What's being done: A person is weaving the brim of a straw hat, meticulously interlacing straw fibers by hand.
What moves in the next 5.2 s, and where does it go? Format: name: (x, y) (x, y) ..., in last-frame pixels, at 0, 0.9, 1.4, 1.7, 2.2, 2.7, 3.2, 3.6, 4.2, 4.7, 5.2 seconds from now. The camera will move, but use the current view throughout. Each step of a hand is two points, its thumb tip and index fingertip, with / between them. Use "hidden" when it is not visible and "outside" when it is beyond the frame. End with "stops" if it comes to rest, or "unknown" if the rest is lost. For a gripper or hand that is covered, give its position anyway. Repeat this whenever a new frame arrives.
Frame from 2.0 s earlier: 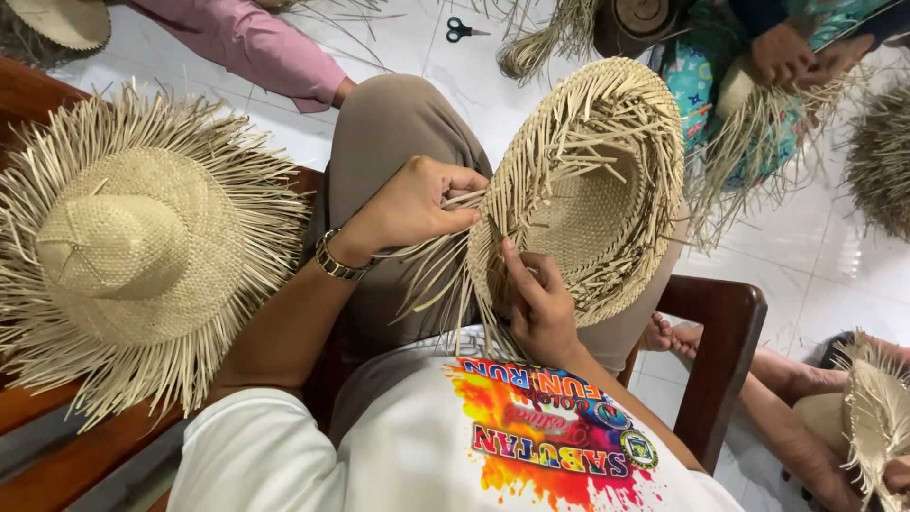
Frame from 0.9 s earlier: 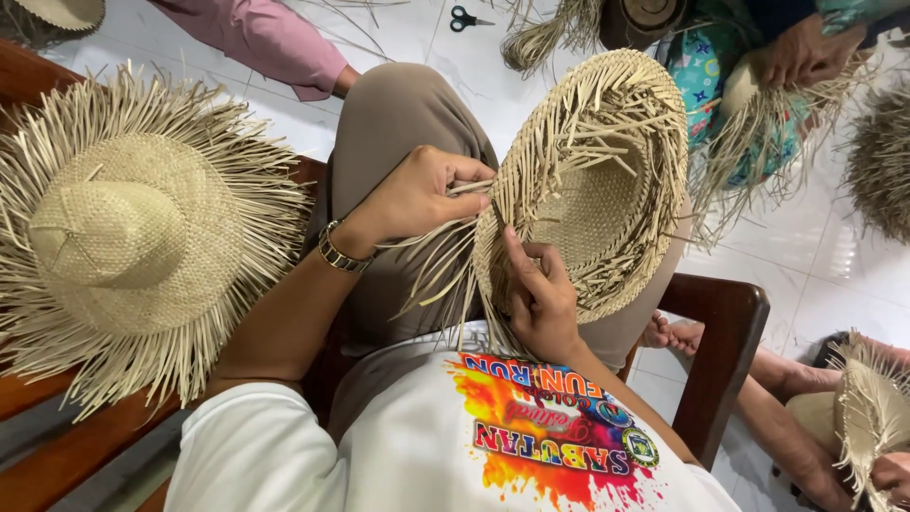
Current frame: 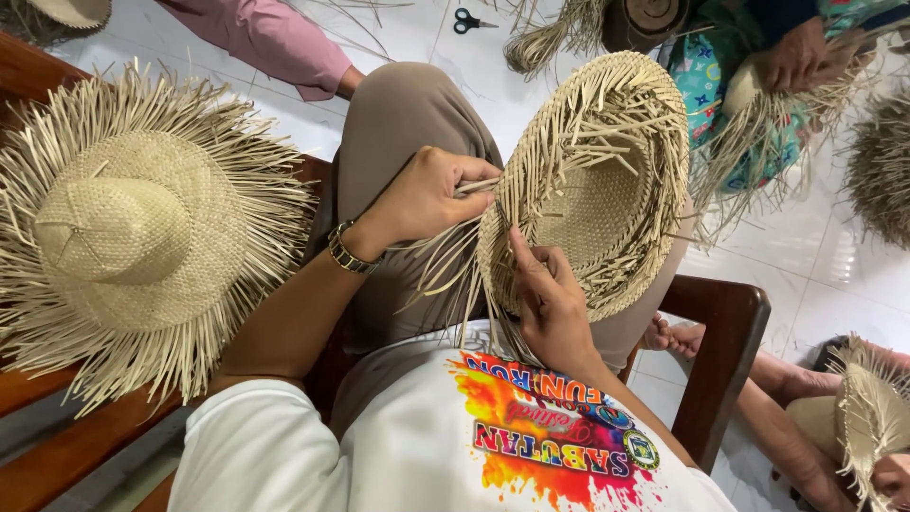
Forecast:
right hand: (532, 281)/(516, 233) (529, 275)/(515, 232) (530, 279)/(516, 232) (532, 281)/(517, 234) (532, 278)/(517, 232) (532, 279)/(517, 233) (526, 266)/(511, 232) (522, 263)/(510, 230) (518, 263)/(508, 232) (505, 272)/(508, 228) (523, 257)/(501, 228)

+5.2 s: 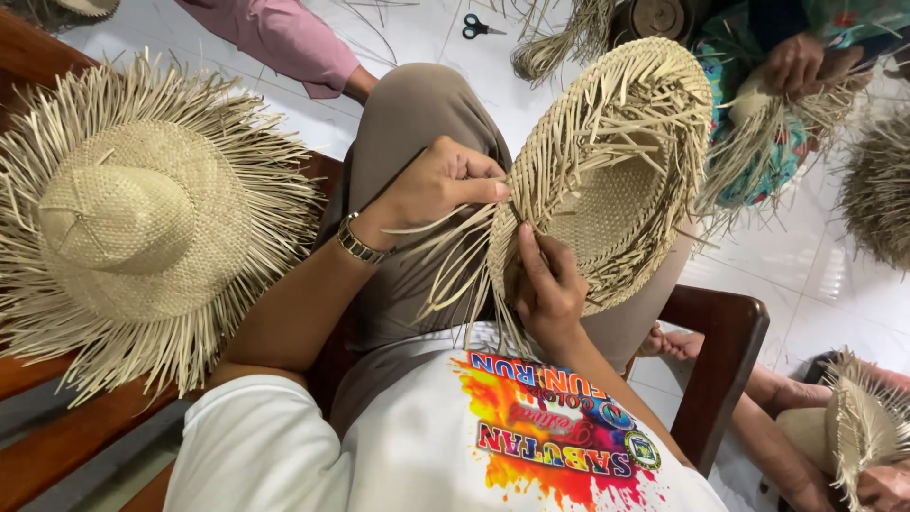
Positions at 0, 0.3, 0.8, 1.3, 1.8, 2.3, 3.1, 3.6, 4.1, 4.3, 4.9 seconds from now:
straw hat with braided brim: (604, 179) (604, 187) (600, 174) (599, 171) (601, 171) (601, 160) (608, 173) (597, 154) (589, 171) (593, 167) (602, 180)
left hand: (506, 189)/(510, 199) (505, 190)/(508, 200) (497, 200)/(507, 196) (504, 187)/(512, 197) (509, 194)/(510, 207) (496, 192)/(500, 199) (513, 206)/(540, 181) (515, 205)/(537, 176) (485, 184)/(497, 182) (477, 188)/(491, 186) (470, 187)/(482, 192)
right hand: (538, 255)/(519, 225) (520, 260)/(525, 228) (547, 268)/(526, 223) (546, 258)/(525, 218) (545, 258)/(526, 223) (537, 250)/(523, 216) (540, 274)/(534, 234) (545, 236)/(530, 218) (533, 243)/(520, 222) (522, 248)/(517, 226) (521, 240)/(518, 211)

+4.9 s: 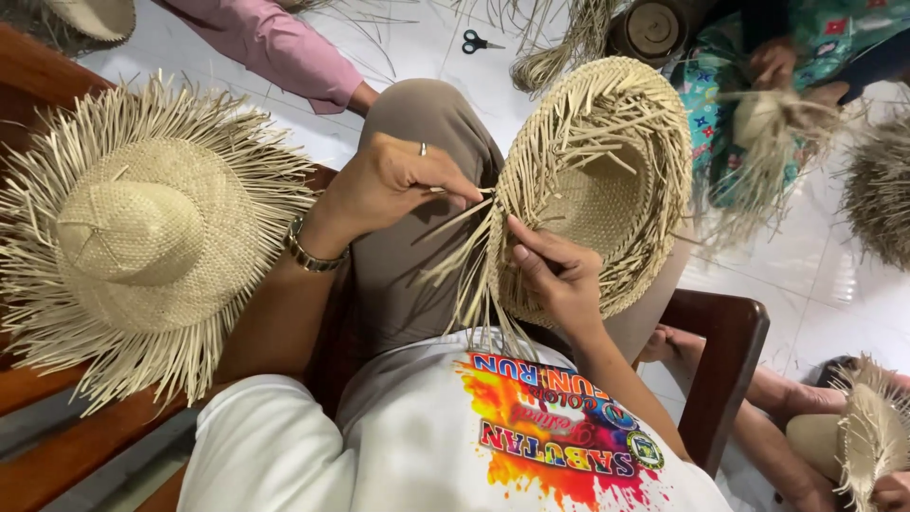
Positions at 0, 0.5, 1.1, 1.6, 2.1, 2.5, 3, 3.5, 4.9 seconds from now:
left hand: (465, 198)/(476, 202) (486, 186)/(484, 197) (490, 198)/(486, 201) (490, 195)/(485, 205) (494, 181)/(476, 190) (493, 200)/(500, 196) (491, 210)/(500, 212) (497, 212)/(504, 209) (501, 209)/(510, 214)
right hand: (516, 248)/(512, 220) (512, 252)/(512, 222) (513, 256)/(514, 226) (509, 257)/(508, 230) (512, 253)/(513, 223) (514, 252)/(514, 227) (522, 244)/(516, 220) (521, 245)/(514, 220) (527, 270)/(523, 250)

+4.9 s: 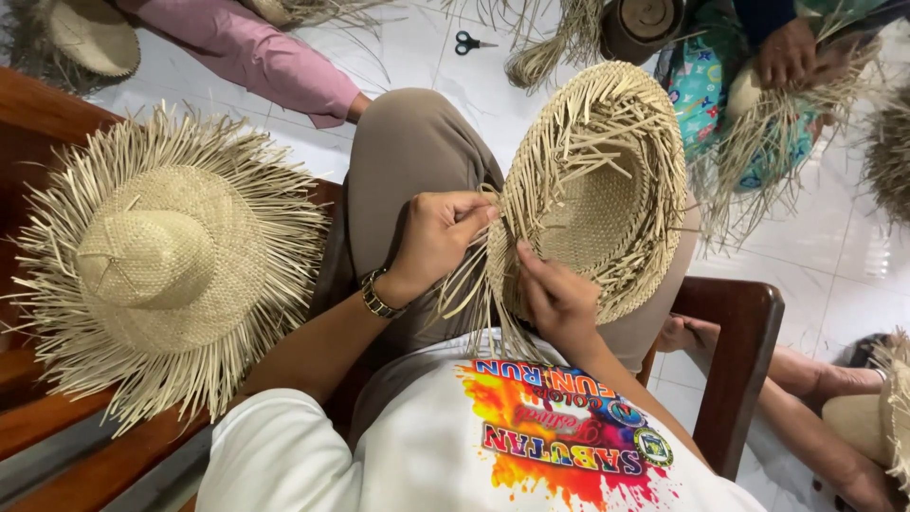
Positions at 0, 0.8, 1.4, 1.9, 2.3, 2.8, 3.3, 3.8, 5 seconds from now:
left hand: (489, 211)/(499, 215) (491, 202)/(499, 190) (491, 208)/(498, 204) (490, 206)/(501, 200) (488, 208)/(501, 198) (486, 208)/(501, 202) (484, 206)/(501, 203) (487, 200)/(500, 204) (499, 217)/(513, 206)
right hand: (522, 269)/(516, 250) (541, 305)/(534, 281) (536, 301)/(533, 274) (586, 260)/(601, 216) (544, 271)/(528, 243) (546, 265)/(524, 234) (519, 256)/(516, 224) (533, 269)/(537, 239) (549, 232)/(542, 239)

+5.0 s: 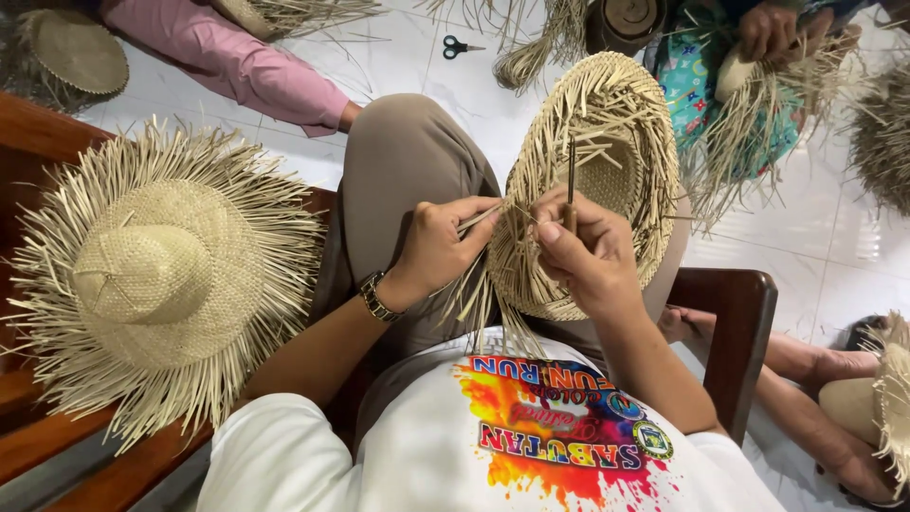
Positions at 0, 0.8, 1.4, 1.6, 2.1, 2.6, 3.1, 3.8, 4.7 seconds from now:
straw hat with braided brim: (586, 186) (597, 190) (583, 186) (587, 221) (585, 221) (588, 217) stops
thin metal awl with wooden handle: (572, 182) (521, 158) (553, 222) (563, 242) (581, 278) (594, 263) (547, 231) (522, 239) (509, 239)
left hand: (493, 217)/(507, 205) (476, 176)/(481, 179) (488, 195)/(490, 190) (490, 186)/(496, 182) (484, 189)/(493, 187) (483, 192)/(492, 190) (488, 200)/(492, 195) (475, 214)/(476, 211) (476, 214)/(479, 213)
right hand: (543, 229)/(536, 236) (517, 172)/(521, 171) (586, 185)/(571, 169) (593, 304)/(591, 305) (574, 282)/(572, 289) (574, 259)/(564, 255) (506, 241)/(514, 246) (532, 284)/(525, 247) (523, 278)/(513, 249)

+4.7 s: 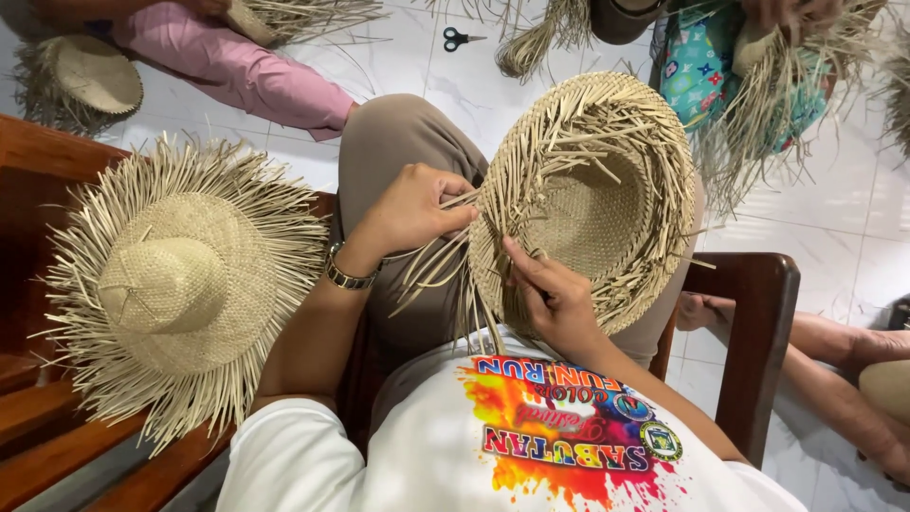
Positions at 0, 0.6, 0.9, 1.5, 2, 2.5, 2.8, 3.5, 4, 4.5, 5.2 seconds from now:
straw hat with braided brim: (584, 205) (584, 204) (584, 205) (584, 204) (583, 199) (584, 199) (584, 197) (579, 185) (576, 182) (579, 178) (580, 174)
thin metal awl with wooden handle: (505, 236) (500, 236) (499, 236) (499, 237) (500, 236) (499, 235) (498, 236) (493, 227) (491, 221) stops
left hand: (471, 212)/(474, 210) (470, 213)/(480, 213) (468, 210)/(478, 212) (468, 209)/(480, 209) (472, 207)/(483, 204) (473, 208)/(482, 205) (475, 208)/(481, 206) (472, 202)/(479, 197) (473, 204)/(480, 199) (471, 202)/(480, 199) (475, 191)/(482, 194)
right hand: (521, 275)/(508, 246) (510, 271)/(499, 242) (502, 272)/(498, 238) (506, 276)/(501, 241) (504, 271)/(501, 240) (504, 272)/(501, 242) (504, 266)/(500, 237) (501, 265)/(496, 236) (506, 259)/(494, 232) (504, 254)/(495, 227) (506, 250)/(494, 223)

